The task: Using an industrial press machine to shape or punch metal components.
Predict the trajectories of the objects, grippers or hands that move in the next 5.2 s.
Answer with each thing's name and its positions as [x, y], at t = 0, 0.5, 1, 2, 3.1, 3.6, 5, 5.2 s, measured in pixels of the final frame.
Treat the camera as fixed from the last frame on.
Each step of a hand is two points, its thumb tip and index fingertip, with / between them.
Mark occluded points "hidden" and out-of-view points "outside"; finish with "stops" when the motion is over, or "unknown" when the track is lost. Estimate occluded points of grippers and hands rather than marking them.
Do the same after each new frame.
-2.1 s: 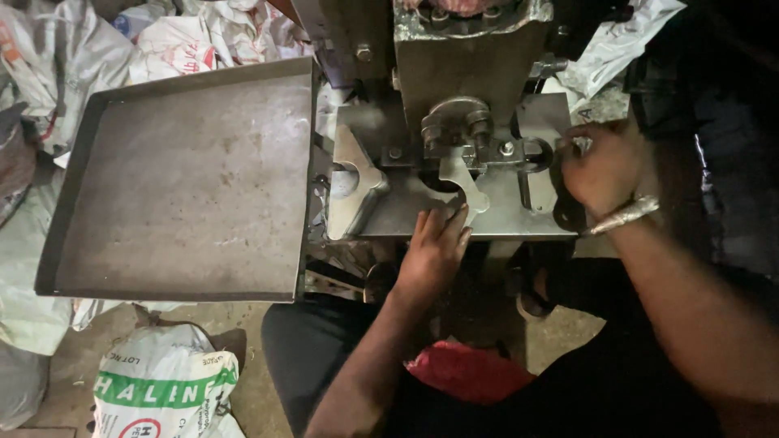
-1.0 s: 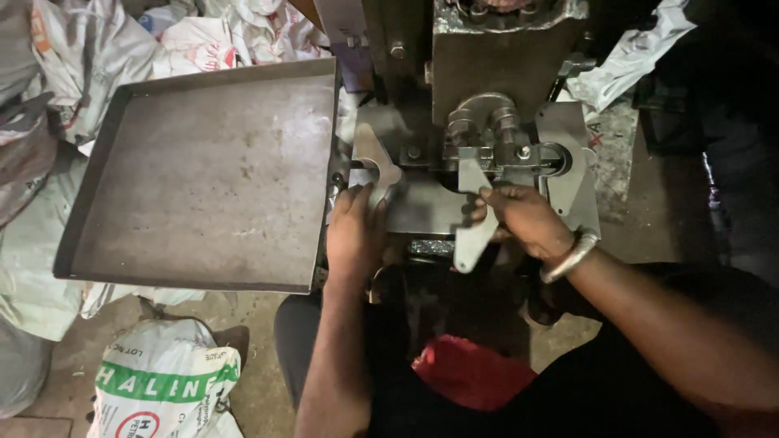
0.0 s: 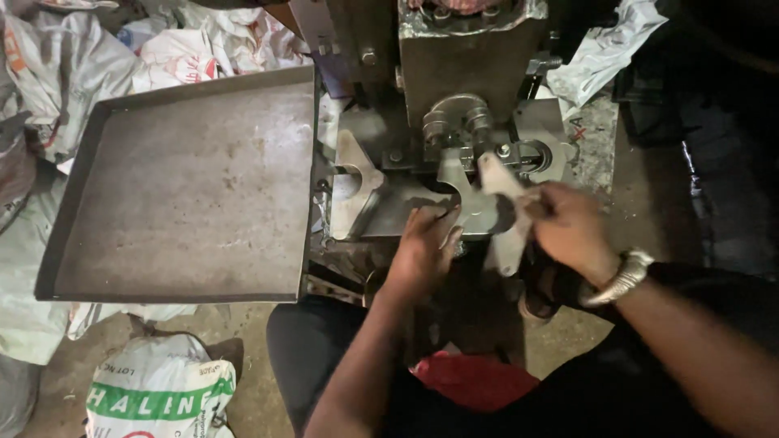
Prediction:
flat notched metal plate: [514, 212] [556, 172] [557, 168] [557, 168] hidden hidden hidden hidden
flat notched metal plate: [467, 197] [473, 198] [466, 190] [465, 211] [556, 163] stops
flat notched metal plate: [366, 180] [366, 180] [366, 180] [371, 180] [471, 191] [472, 184] [463, 203] [501, 215]
flat notched metal plate: hidden hidden hidden hidden [374, 178] [374, 178] [431, 198] [469, 199]
left hand: [458, 235]/[459, 207] [470, 237]/[468, 211] [469, 235]/[468, 215] [368, 218]/[363, 191] [471, 234]/[467, 209] [473, 230]/[469, 205] [417, 239]/[423, 210] [456, 239]/[458, 211]
right hand: [525, 201]/[522, 196] [562, 151]/[566, 145] [488, 226]/[472, 196] [469, 189]/[461, 201] [554, 147]/[563, 142] [492, 220]/[481, 190] [473, 192]/[466, 200] [511, 203]/[509, 206]

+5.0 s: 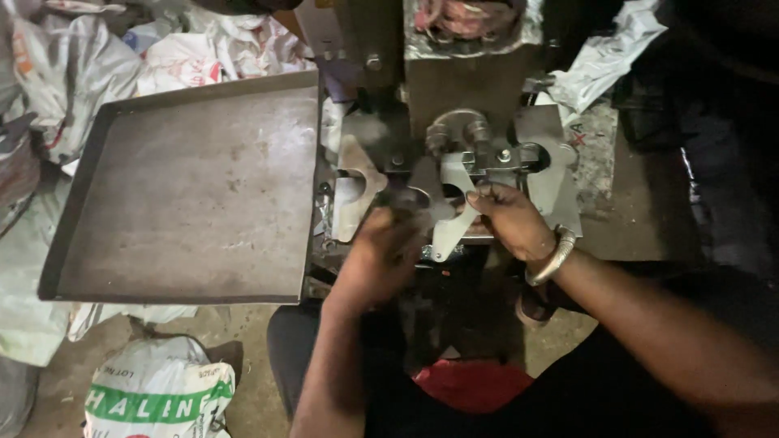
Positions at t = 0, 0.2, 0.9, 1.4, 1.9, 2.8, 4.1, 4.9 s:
flat notched metal plate: [465, 207] [503, 218] [557, 170] [564, 164] [564, 164] [564, 164] hidden hidden
flat notched metal plate: [432, 201] [470, 203] [471, 197] [472, 190] [471, 209] [505, 219] [560, 165] [560, 165]
flat notched metal plate: [370, 180] [370, 180] [370, 180] [370, 180] [370, 180] [477, 205] [463, 225] [468, 211]
left hand: [418, 242]/[425, 213] [458, 242]/[460, 214] [471, 237]/[468, 210] [473, 242]/[469, 220] [374, 214]/[365, 191] [462, 244]/[470, 217] [462, 248]/[449, 223] [374, 220]/[369, 193]
right hand: [475, 195]/[468, 203] [512, 206]/[511, 209] [565, 145]/[576, 138] [481, 234]/[467, 207] [476, 194]/[467, 208] [512, 211]/[510, 214] [483, 249]/[469, 226] [470, 189]/[461, 202]

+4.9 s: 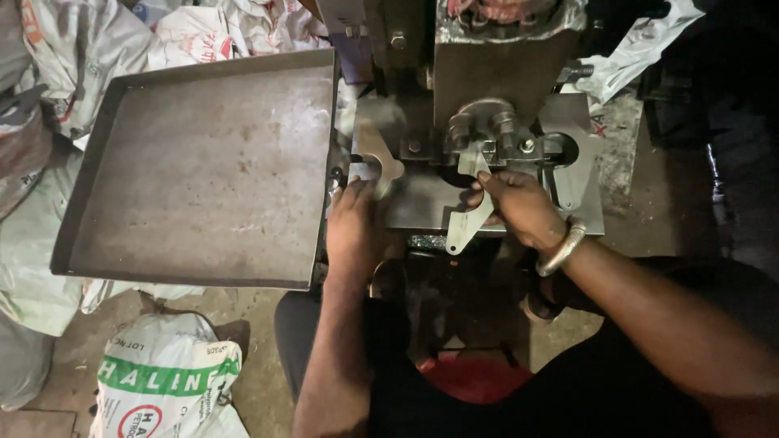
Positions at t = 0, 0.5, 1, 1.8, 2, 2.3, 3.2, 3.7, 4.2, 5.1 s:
flat notched metal plate: [480, 198] [495, 211] [576, 160] [579, 154] [579, 154] [579, 154] [579, 154] hidden hidden hidden
flat notched metal plate: [385, 165] [469, 196] [485, 192] [471, 188] [458, 216] [478, 206] [527, 206] [580, 159] [586, 157] [586, 157]
flat notched metal plate: hidden [384, 171] [384, 171] [384, 171] [384, 171] [384, 171] [487, 190] [492, 190] [488, 181] [478, 204]
left hand: [380, 206]/[375, 178] [450, 239]/[457, 216] [481, 233]/[479, 204] [472, 242]/[472, 215] [421, 212]/[411, 186] [377, 210]/[368, 184] [469, 228]/[472, 199] [484, 229]/[482, 199] [483, 228]/[482, 202] [378, 214]/[375, 185]
right hand: [482, 175]/[472, 189] [507, 199]/[501, 200] [579, 141]/[586, 138] [487, 234]/[477, 200] [484, 236]/[482, 233] [487, 185]/[476, 202] [540, 198]/[534, 193] [587, 135]/[595, 127] [500, 219]/[491, 190] [483, 176]/[476, 189]

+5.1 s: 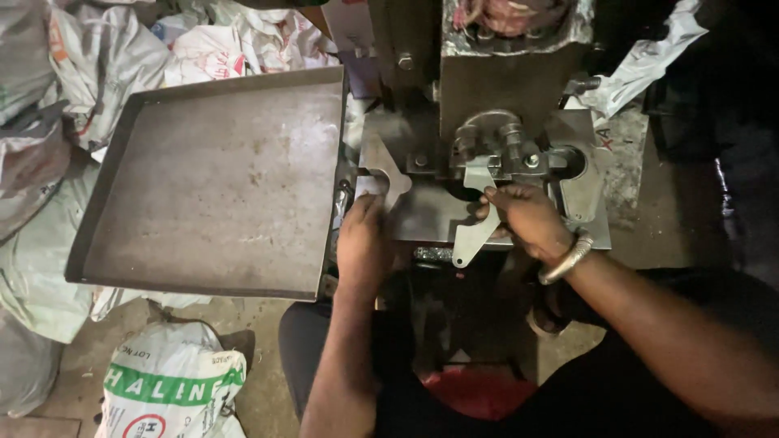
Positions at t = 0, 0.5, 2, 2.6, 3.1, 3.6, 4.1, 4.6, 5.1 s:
flat notched metal plate: [484, 213] [486, 210] [599, 158] [599, 158] [599, 158] hidden hidden hidden hidden
flat notched metal plate: [393, 180] [462, 207] [484, 221] [484, 204] [487, 206] [602, 181] [592, 154] [600, 158] [600, 158]
flat notched metal plate: hidden [400, 175] [400, 175] [400, 175] [459, 193] [500, 194] [500, 196] [494, 195] [484, 210]
left hand: [384, 222]/[382, 193] [441, 243]/[448, 218] [486, 241]/[479, 202] [386, 211]/[381, 185] [440, 235]/[447, 214] [496, 240]/[496, 214] [490, 233]/[491, 205] [488, 232]/[490, 205] [451, 228]/[445, 224]
right hand: [489, 186]/[482, 198] [498, 195]/[491, 205] [504, 240]/[494, 218] [490, 187]/[482, 197] [501, 193]/[495, 199] [615, 162]/[615, 157] [598, 139]/[606, 128] [520, 218]/[507, 193] [499, 240]/[499, 234]

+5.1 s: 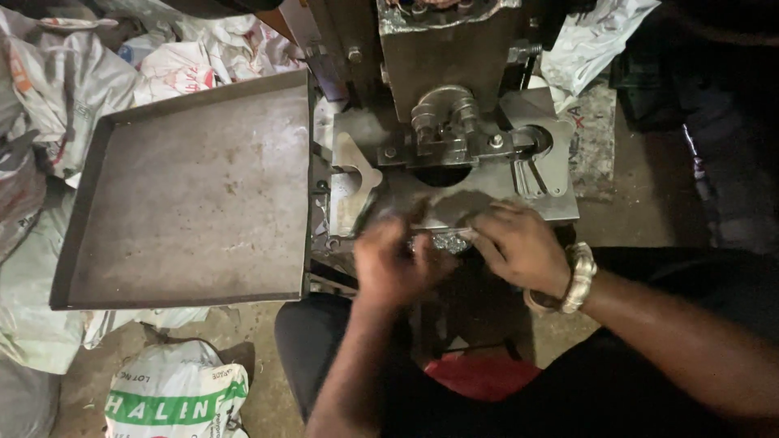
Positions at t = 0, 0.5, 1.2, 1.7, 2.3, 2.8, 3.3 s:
flat notched metal plate: [453, 209] [455, 204] [482, 212] [557, 137] [561, 149] stops
flat notched metal plate: [365, 178] [365, 178] [456, 200] [463, 194] [466, 188] [461, 226] [456, 202]
left hand: [423, 230]/[417, 226] [365, 214]/[357, 194] [440, 237]/[441, 215] [461, 233]/[458, 204] [465, 235]/[465, 206] [378, 209]/[363, 184] [361, 218]/[356, 190]
right hand: [471, 237]/[471, 231] [458, 182]/[451, 196] [492, 202]/[490, 203] [567, 129]/[569, 122] [492, 212]/[477, 185] [462, 212]/[454, 222] [457, 182]/[450, 196]

